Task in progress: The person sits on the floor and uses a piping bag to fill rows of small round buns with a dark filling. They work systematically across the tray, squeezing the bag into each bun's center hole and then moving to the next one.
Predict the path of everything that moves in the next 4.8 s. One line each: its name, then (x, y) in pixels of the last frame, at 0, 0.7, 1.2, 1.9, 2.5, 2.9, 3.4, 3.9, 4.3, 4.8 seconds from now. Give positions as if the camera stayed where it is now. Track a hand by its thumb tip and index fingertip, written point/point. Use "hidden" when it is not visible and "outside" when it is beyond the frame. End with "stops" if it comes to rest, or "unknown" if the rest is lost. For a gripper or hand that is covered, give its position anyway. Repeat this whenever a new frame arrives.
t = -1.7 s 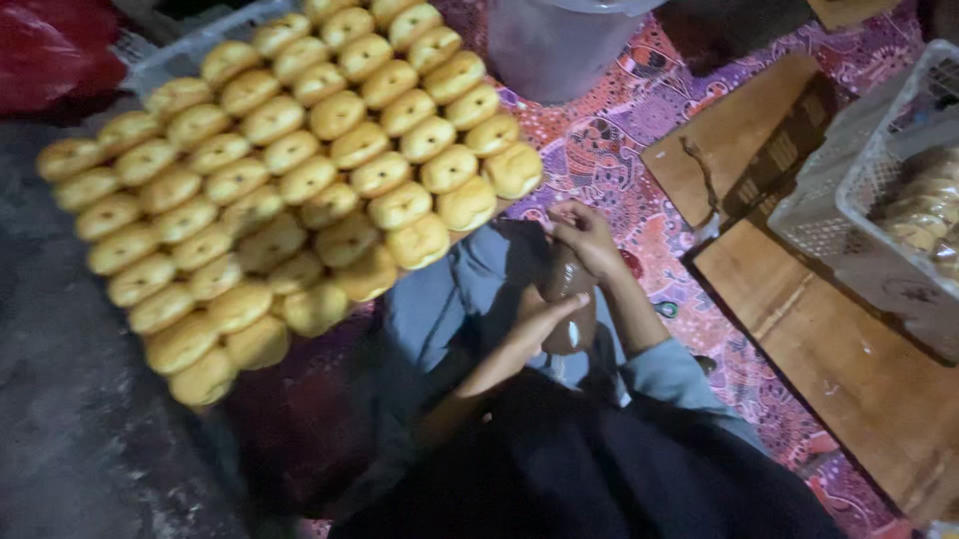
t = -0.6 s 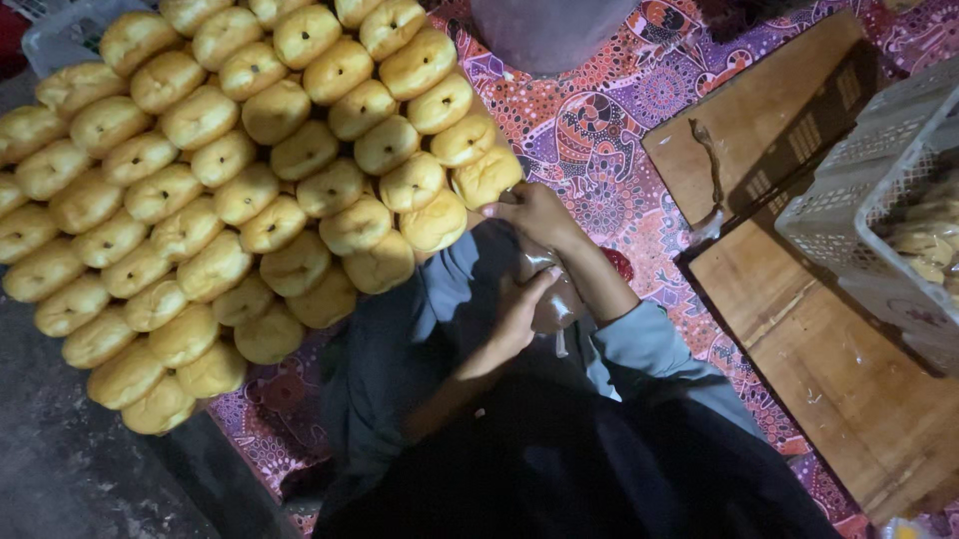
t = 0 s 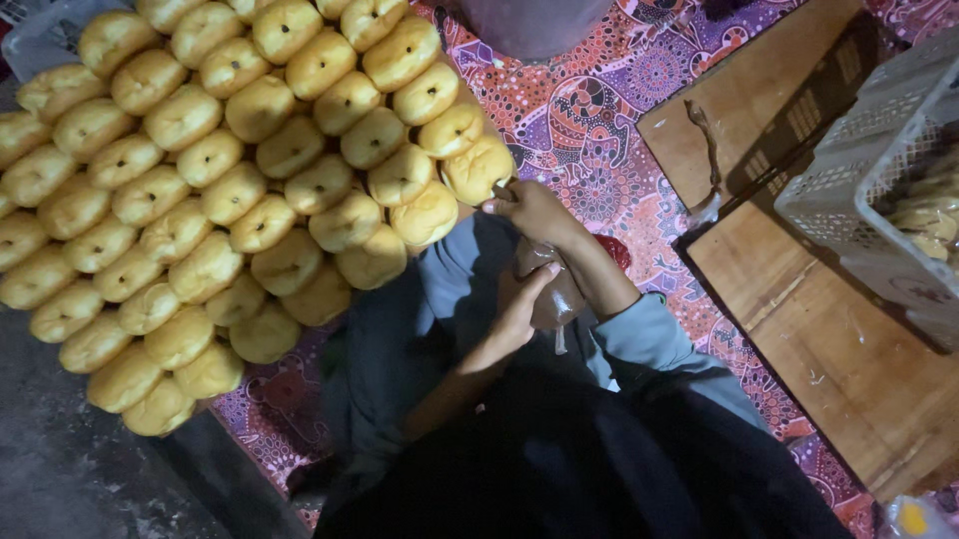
piping bag of brown filling: (541, 273) (559, 283) (528, 326) (481, 317) (528, 306) (540, 282) (559, 249) (557, 237) (554, 236) (566, 240)
translucent plastic bucket: (536, 22) (536, 22) (536, 22) (620, 5) (522, 22) stops
left hand: (552, 268)/(552, 254) (580, 301)/(558, 256) (535, 350)/(516, 262) (480, 348)/(460, 277) (539, 318)/(516, 248) (563, 298)/(504, 255) (583, 259)/(545, 223) (565, 234)/(539, 201) (555, 226)/(540, 204) (582, 241)/(560, 213)
right hand: (484, 208)/(496, 200) (536, 259)/(533, 216) (590, 108)/(598, 53) (606, 158)/(608, 146) (569, 114)/(575, 70) (540, 255)/(531, 216) (504, 199)/(496, 172) (486, 185)/(498, 168) (473, 183)/(474, 166) (490, 185)/(510, 178)

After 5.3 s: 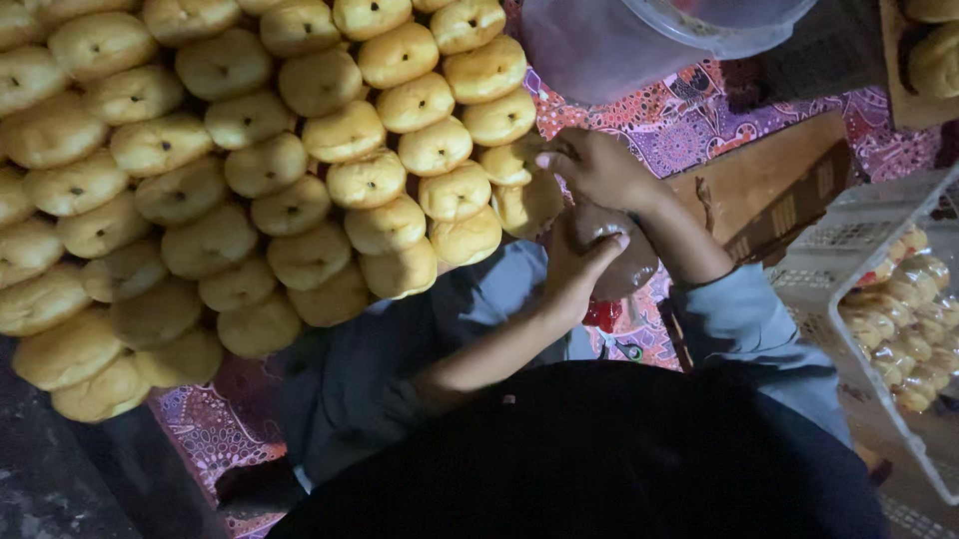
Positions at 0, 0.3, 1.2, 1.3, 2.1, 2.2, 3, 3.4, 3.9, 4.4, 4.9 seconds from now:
piping bag of brown filling: (607, 237) (604, 221) (600, 216) (601, 215) (611, 211) (609, 195) (608, 183) (608, 182) (624, 194) (611, 135) (612, 133)
left hand: (621, 241)/(599, 210) (615, 219)/(594, 186) (610, 214)/(602, 198) (616, 215)/(608, 198) (632, 223)/(618, 200) (630, 208)/(619, 186) (605, 181)/(617, 175) (613, 187)/(622, 181) (650, 212)/(643, 196) (632, 143)/(636, 131) (616, 133)/(621, 123)
right hand: (543, 160)/(551, 161) (533, 147)/(552, 141) (525, 111)/(549, 140) (533, 122)/(550, 147) (552, 156)/(561, 121) (542, 139)/(557, 119) (518, 116)/(548, 113) (524, 98)/(533, 100) (559, 150)/(564, 116) (524, 88)/(520, 59) (512, 63)/(545, 60)

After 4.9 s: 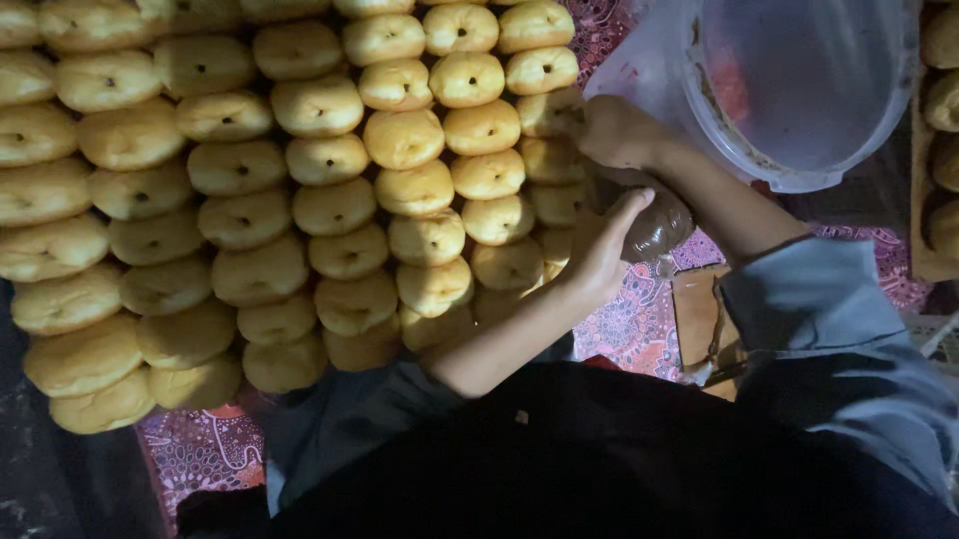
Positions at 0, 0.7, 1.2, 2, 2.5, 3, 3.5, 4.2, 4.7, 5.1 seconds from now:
piping bag of brown filling: (637, 198) (653, 201) (659, 151) (651, 147) (657, 130) (677, 128) (671, 117) (657, 112) (676, 118) (667, 137)
left hand: (642, 195)/(646, 189) (675, 220)/(667, 198) (677, 162)/(661, 138) (661, 144)/(657, 136) (674, 152)/(666, 140) (700, 140)/(679, 123) (687, 130)/(675, 112) (668, 106)/(656, 95) (686, 128)/(664, 109) (679, 154)/(668, 139)
right hand: (556, 125)/(583, 129) (604, 143)/(605, 110) (578, 100)/(568, 74) (587, 74)/(576, 61) (598, 63)/(581, 61) (609, 65)/(606, 45) (593, 57)/(607, 60) (596, 32)/(614, 33) (628, 59)/(637, 40) (605, 84)/(600, 67)

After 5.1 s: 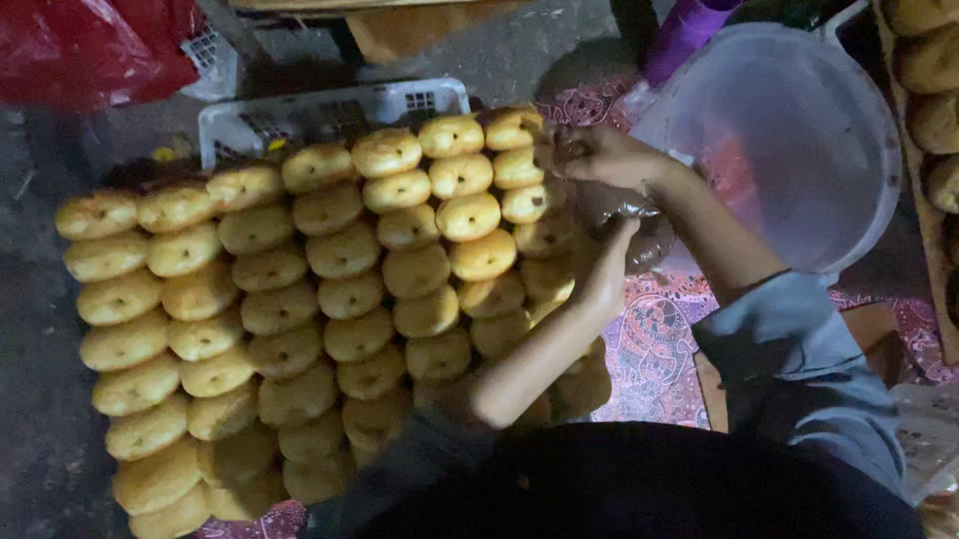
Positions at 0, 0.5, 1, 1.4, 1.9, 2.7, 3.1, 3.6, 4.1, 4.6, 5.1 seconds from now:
piping bag of brown filling: (619, 210) (651, 257) (663, 249) (658, 249) (645, 259) (648, 270) (654, 398) outside outside outside outside
left hand: (632, 223)/(623, 211) (663, 275)/(622, 248) (668, 262)/(667, 253) (661, 255)/(661, 246) (646, 274)/(628, 264) (657, 282)/(623, 260) (694, 458)/(619, 395) outside outside outside outside
right hand: (558, 173)/(555, 160) (590, 211)/(580, 190) (594, 194)/(585, 176) (587, 192)/(596, 197) (582, 185)/(587, 195) (616, 199)/(603, 196) (626, 361)/(633, 334) outside outside outside (494, 527)/(493, 500)

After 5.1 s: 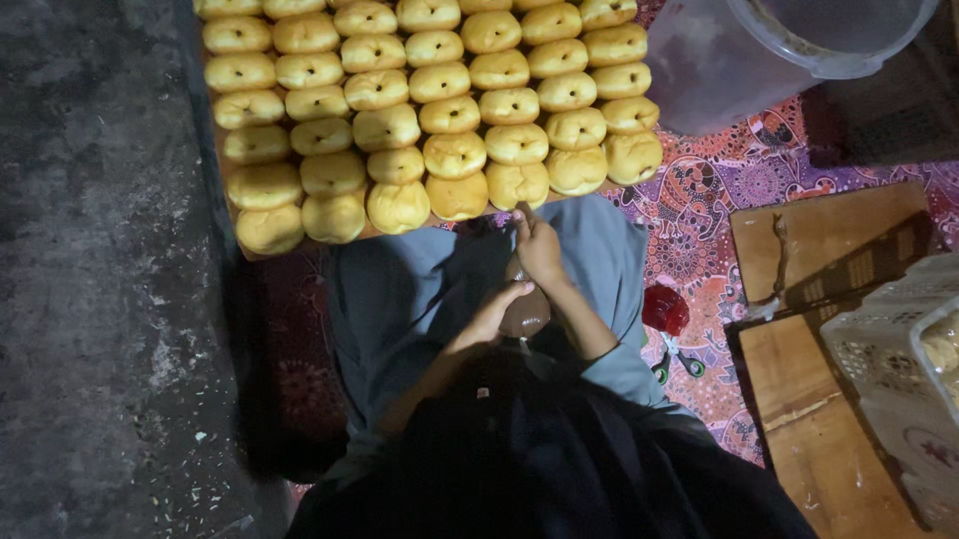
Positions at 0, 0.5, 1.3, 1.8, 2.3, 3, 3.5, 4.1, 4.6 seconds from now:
piping bag of brown filling: (523, 287) (524, 287) (524, 290) (540, 285) (569, 254) (571, 242) (563, 240) (585, 255) (592, 228)
left hand: (528, 285)/(537, 289) (529, 290)/(535, 287) (531, 290)/(539, 292) (551, 298)/(552, 291) (586, 256)/(588, 241) (580, 233)/(587, 224) (567, 225)/(570, 219) (597, 262)/(594, 246) (604, 245)/(605, 229)
right hand: (517, 211)/(518, 205) (516, 212)/(510, 211) (522, 211)/(515, 206) (524, 225)/(532, 227) (536, 189)/(553, 179) (525, 161)/(529, 159) (524, 157)/(538, 168) (557, 221)/(573, 180) (563, 186)/(568, 149)

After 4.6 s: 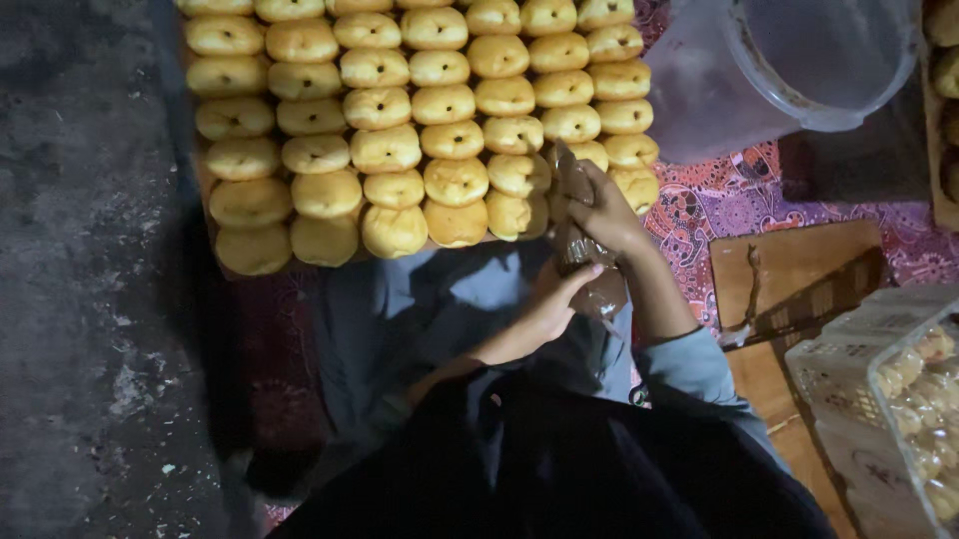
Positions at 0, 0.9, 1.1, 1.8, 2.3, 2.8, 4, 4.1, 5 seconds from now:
piping bag of brown filling: (586, 249) (614, 198) (615, 191) (617, 198) (625, 205) (628, 203) (616, 177) (617, 177) (623, 188)
left hand: (597, 267)/(597, 250) (625, 215)/(621, 186) (625, 200)/(625, 184) (622, 201)/(618, 186) (633, 213)/(631, 195) (635, 212)/(627, 194) (620, 177)/(629, 171) (622, 178)/(632, 171) (639, 215)/(616, 182)
right hand: (559, 206)/(564, 169) (545, 174)/(551, 143) (541, 177)/(568, 154) (544, 172)/(566, 151) (549, 173)/(567, 158) (550, 167)/(569, 159) (532, 134)/(565, 133) (534, 131)/(558, 117) (581, 156)/(572, 111)

